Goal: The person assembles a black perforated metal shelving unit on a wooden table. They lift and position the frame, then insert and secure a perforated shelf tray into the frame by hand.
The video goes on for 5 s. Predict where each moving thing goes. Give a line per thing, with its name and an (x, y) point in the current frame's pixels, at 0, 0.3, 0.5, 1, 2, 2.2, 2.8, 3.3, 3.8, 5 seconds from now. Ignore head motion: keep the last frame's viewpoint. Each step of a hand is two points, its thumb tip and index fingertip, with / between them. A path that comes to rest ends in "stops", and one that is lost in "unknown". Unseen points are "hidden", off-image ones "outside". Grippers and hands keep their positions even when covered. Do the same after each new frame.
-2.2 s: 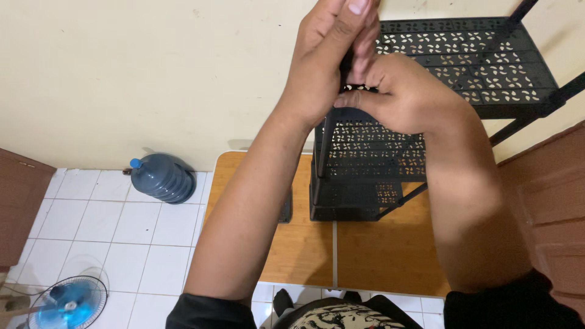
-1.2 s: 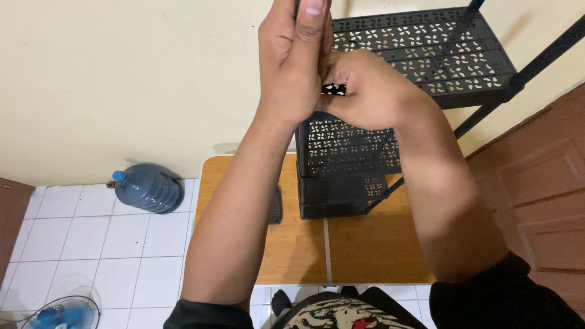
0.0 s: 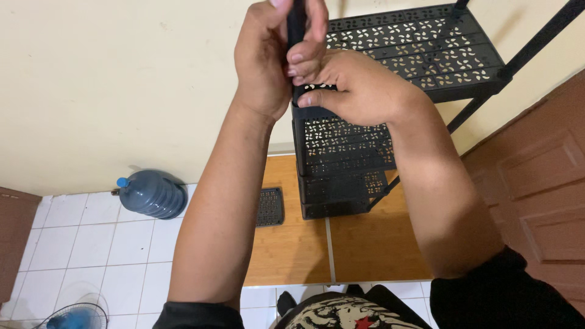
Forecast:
left hand: outside/(307, 43) outside/(302, 39) outside/(305, 39) (289, 0)/(308, 33) outside/(299, 39) (292, 3)/(307, 31) (293, 7)/(296, 47) (298, 3)/(307, 39) (305, 0)/(308, 41) (310, 6)/(310, 39)
right hand: (301, 105)/(296, 89) (299, 110)/(293, 96) (300, 109)/(293, 93) (306, 106)/(299, 87) (304, 100)/(290, 74) (295, 100)/(292, 79) (293, 100)/(286, 85) (299, 98)/(293, 85) (303, 100)/(305, 83) (314, 100)/(302, 78)

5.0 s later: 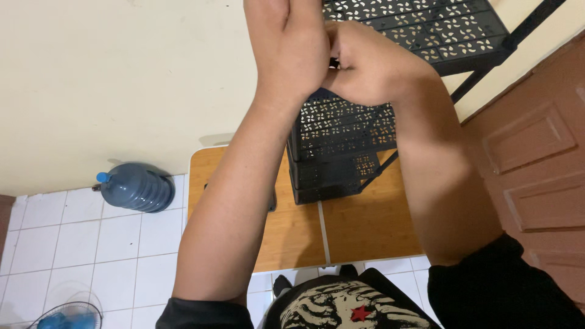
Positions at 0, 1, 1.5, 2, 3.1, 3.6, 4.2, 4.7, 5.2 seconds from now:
left hand: outside/(308, 15) outside/(308, 22) outside/(303, 12) outside/(287, 1) outside/(292, 11) outside/(288, 16) outside/(284, 14) outside/(290, 14) outside/(297, 10)
right hand: (312, 80)/(299, 58) (305, 82)/(291, 58) (310, 81)/(296, 55) (281, 88)/(282, 69) (291, 95)/(280, 61) (283, 79)/(277, 51) (278, 86)/(274, 56) (292, 80)/(286, 52) (286, 82)/(281, 60)

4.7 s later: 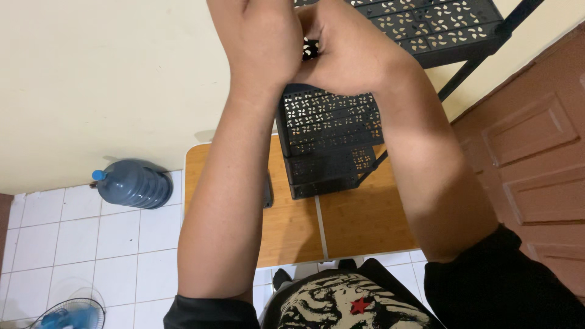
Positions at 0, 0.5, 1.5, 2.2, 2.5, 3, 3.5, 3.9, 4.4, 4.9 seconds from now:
black shelf support pole: hidden hidden hidden (263, 21) (267, 62) (270, 45) (273, 28) (252, 3) (259, 1) outside
left hand: outside/(279, 4) outside outside/(280, 12) outside outside/(251, 23) outside/(281, 12) outside/(281, 6) outside/(257, 17) outside/(268, 4) outside
right hand: (284, 74)/(276, 45) (277, 77)/(272, 53) (280, 97)/(270, 61) (276, 93)/(284, 54) (273, 98)/(265, 59) (282, 90)/(272, 54) (277, 86)/(280, 55) (270, 91)/(266, 61) (273, 88)/(268, 58) (277, 84)/(274, 57)

